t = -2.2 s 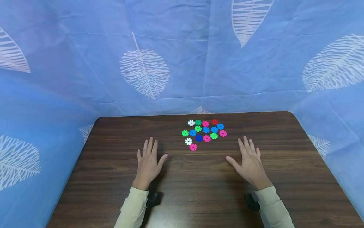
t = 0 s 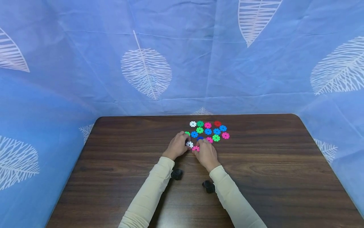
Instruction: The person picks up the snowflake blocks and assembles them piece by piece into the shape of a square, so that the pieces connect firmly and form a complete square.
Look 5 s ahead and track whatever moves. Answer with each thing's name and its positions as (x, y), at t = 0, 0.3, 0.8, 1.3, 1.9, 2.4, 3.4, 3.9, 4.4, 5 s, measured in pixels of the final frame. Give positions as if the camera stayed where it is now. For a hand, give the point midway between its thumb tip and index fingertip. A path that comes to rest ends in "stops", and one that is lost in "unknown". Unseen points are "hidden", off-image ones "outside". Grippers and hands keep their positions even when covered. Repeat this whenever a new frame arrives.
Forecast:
white snowflake block: (190, 144) (190, 146) (186, 149) (185, 151) (188, 155) (189, 156) (189, 158) (188, 161) (184, 164) (180, 161)
pink snowflake block: (196, 149) (199, 149) (204, 151) (201, 153) (197, 154) (197, 155) (195, 158) (194, 161) (190, 162) (185, 161)
left hand: (195, 145) (195, 146) (190, 147) (189, 150) (192, 155) (193, 157) (194, 159) (197, 161) (198, 162) (193, 161)
right hand: (199, 149) (201, 148) (207, 148) (205, 152) (202, 153) (201, 153) (199, 156) (198, 159) (196, 161) (226, 141)

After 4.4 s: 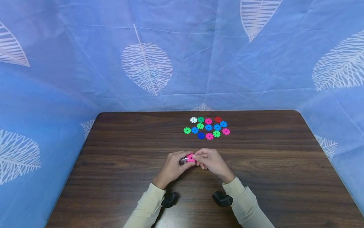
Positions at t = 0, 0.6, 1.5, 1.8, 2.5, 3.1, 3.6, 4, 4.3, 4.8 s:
white snowflake block: (184, 160) (181, 157) (179, 155) (180, 154) (179, 152) (180, 153) (181, 153) (182, 154) stops
pink snowflake block: (191, 158) (185, 156) (183, 155) (184, 154) (183, 151) (184, 152) (185, 152) (186, 154) stops
pink snowflake block: (226, 132) (226, 132) (226, 131) (227, 131) (222, 138) (206, 146) (197, 149) (195, 151) stops
left hand: (199, 158) (194, 157) (191, 155) (192, 154) (192, 153) (192, 152) (194, 153) (194, 154) stops
right hand: (197, 157) (227, 138) (230, 131) (231, 131) (227, 136) (211, 146) (202, 151) (199, 153) stops

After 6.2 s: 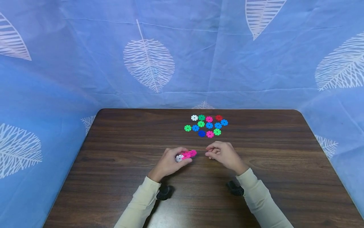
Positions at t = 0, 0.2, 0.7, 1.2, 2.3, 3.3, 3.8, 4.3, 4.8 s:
pink snowflake block: (186, 155) (184, 155) (180, 157) (179, 156) (178, 155) (180, 154) (181, 155) (182, 157) (184, 157)
pink snowflake block: (210, 134) (210, 134) (210, 134) (210, 134) (213, 142) (200, 151) (197, 152) stops
right hand: (210, 153) (215, 150) (215, 135) (213, 133) (218, 139) (204, 149) (202, 150) stops

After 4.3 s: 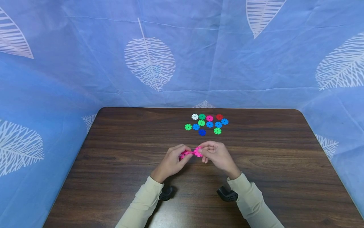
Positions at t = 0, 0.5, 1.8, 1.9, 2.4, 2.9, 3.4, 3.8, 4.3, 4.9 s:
pink snowflake block: (198, 152) (198, 153) (196, 155) (195, 155) (191, 154) (189, 153) (189, 154) (188, 153) (189, 151) (191, 151)
light green snowflake block: (218, 131) (218, 131) (218, 131) (218, 131) (218, 131) (217, 131) (221, 132) (222, 134) (214, 140) (202, 147)
right hand: (202, 150) (202, 151) (205, 151) (207, 150) (223, 136) (222, 130) (225, 132) (228, 132) (219, 140) (207, 147)

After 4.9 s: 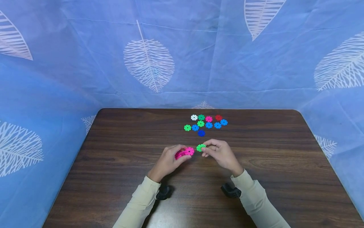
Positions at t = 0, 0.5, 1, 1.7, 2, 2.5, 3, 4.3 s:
pink snowflake block: (179, 155) (180, 156) (180, 159) (182, 159) (180, 159) (184, 164) hidden (177, 169)
pink snowflake block: (184, 153) (185, 154) (186, 157) (187, 157) (186, 157) (189, 160) (187, 160) (178, 162)
pink snowflake block: (189, 151) (190, 153) (191, 155) (193, 155) (192, 156) (195, 157) (193, 158) (177, 155)
light green snowflake block: (201, 148) (198, 150) (198, 152) (199, 152) (198, 152) (201, 154) (199, 153) (178, 147)
left hand: (194, 153) (195, 156) (196, 157) (198, 158) (197, 158) (196, 155) (202, 159) (182, 147)
right hand: (206, 148) (203, 151) (203, 153) (203, 154) (202, 154) (205, 155) (205, 152) (206, 132)

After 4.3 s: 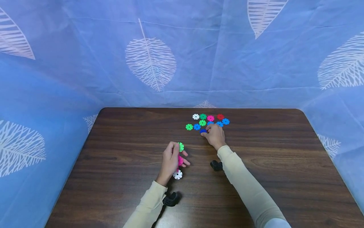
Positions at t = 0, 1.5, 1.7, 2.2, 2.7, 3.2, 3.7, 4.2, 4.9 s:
dark blue snowflake block: (203, 132) (194, 143) (191, 144) (190, 146) (189, 146) (190, 147) (190, 148) (191, 148) (187, 147)
right hand: (207, 131) (199, 143) (197, 145) (195, 147) (193, 147) (193, 148) (193, 149) (195, 149) (205, 145)

